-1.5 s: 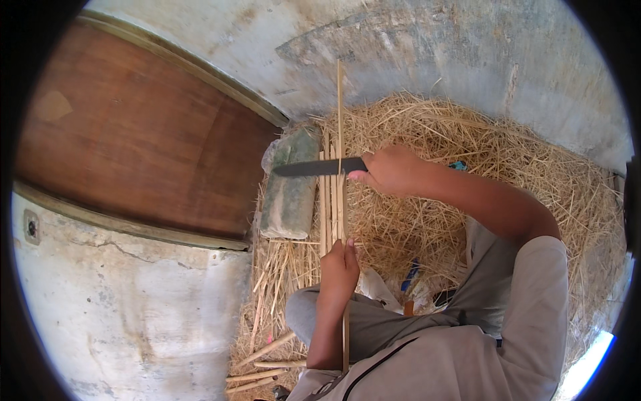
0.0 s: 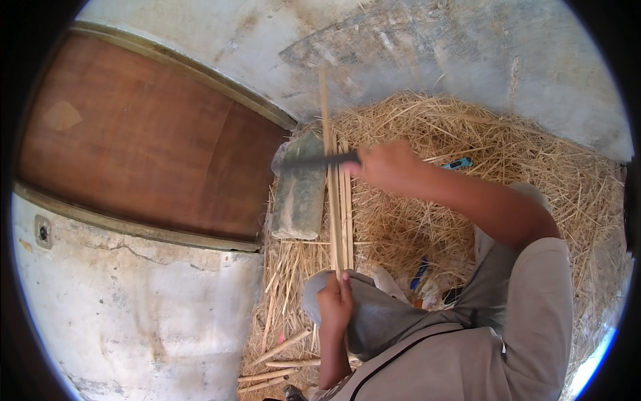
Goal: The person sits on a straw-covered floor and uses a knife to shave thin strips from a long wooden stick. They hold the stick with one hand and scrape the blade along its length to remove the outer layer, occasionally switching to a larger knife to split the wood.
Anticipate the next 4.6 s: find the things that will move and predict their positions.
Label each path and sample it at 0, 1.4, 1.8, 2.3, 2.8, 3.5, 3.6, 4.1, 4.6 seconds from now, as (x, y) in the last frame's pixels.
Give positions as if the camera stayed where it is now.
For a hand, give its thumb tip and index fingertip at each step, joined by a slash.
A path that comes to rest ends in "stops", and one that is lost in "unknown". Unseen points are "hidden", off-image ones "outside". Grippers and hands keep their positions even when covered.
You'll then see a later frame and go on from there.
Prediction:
long bamboo strip: (335, 226) (318, 224) (330, 213) (336, 178) (335, 174) (322, 174) (324, 175) (342, 173) (356, 168)
large black knife: (329, 160) (383, 219) stops
blue utility knife: (458, 164) (458, 164) (449, 162) (350, 148) (210, 178) (224, 174) (210, 192) (214, 191) (233, 157)
left hand: (347, 275)/(347, 285) (332, 273)/(352, 275) (341, 271)/(353, 275) (341, 186)/(352, 195) (349, 180)/(350, 180) (339, 181)/(338, 179) (340, 183)/(337, 177) (358, 194)/(354, 186) (372, 196)/(369, 193)
right hand: (352, 166)/(380, 159) (444, 175)/(443, 148) (441, 175)/(440, 160) (404, 124)/(408, 120) (340, 120)/(349, 125) (327, 136)/(334, 129) (333, 146)/(342, 144) (330, 151)/(346, 145) (335, 125)/(352, 119)

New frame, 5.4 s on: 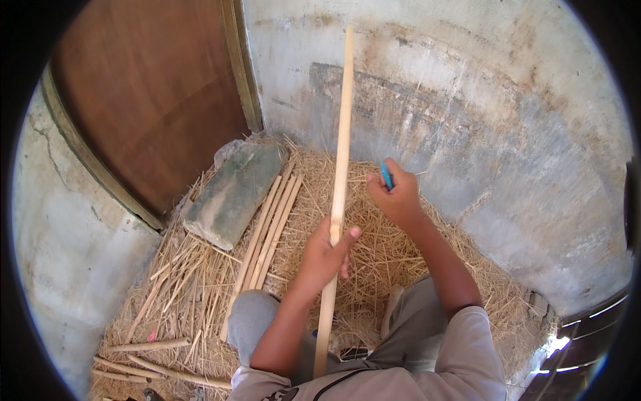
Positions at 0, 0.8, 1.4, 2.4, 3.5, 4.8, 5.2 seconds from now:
long bamboo strip: (338, 216) (335, 212) (342, 206) (323, 204) (350, 214) (399, 218) (361, 212)
blue utility knife: (387, 176) (348, 208) (358, 195) (336, 156) (366, 186) (429, 128) (379, 178)
left hand: (359, 231)/(350, 233) (349, 237)/(347, 234) (349, 229)/(345, 221) (334, 224)/(328, 222) (359, 240)/(354, 235) (391, 252)/(383, 259) (368, 236)/(362, 243)
right hand: (370, 181)/(379, 185) (345, 201)/(349, 200) (341, 188)/(346, 185) (327, 157)/(331, 157) (354, 176)/(360, 182) (408, 135)/(407, 143) (368, 170)/(369, 168)

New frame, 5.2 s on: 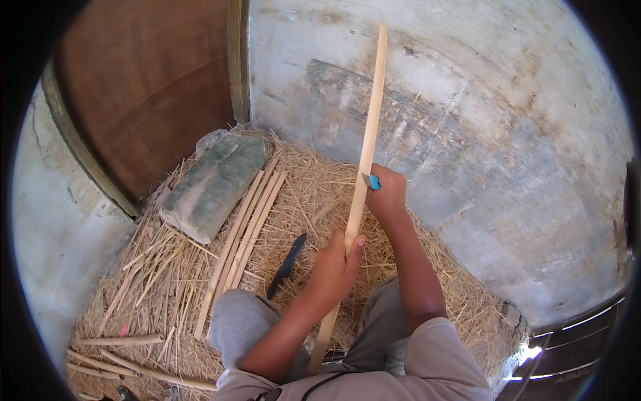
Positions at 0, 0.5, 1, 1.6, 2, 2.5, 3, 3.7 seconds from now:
long bamboo strip: (356, 216) (357, 217) (366, 213) (360, 205) (360, 207) (350, 197) (362, 200) (353, 219)
blue utility knife: (374, 182) (376, 177) (385, 167) (379, 144) (380, 139) (372, 111) (413, 134) (371, 199)
right hand: (363, 173)/(364, 171) (364, 170)/(368, 172) (367, 162)/(368, 170) (362, 147)/(365, 158) (369, 140)/(376, 150) (378, 111)/(381, 116) (398, 125)/(401, 136) (370, 186)/(373, 200)

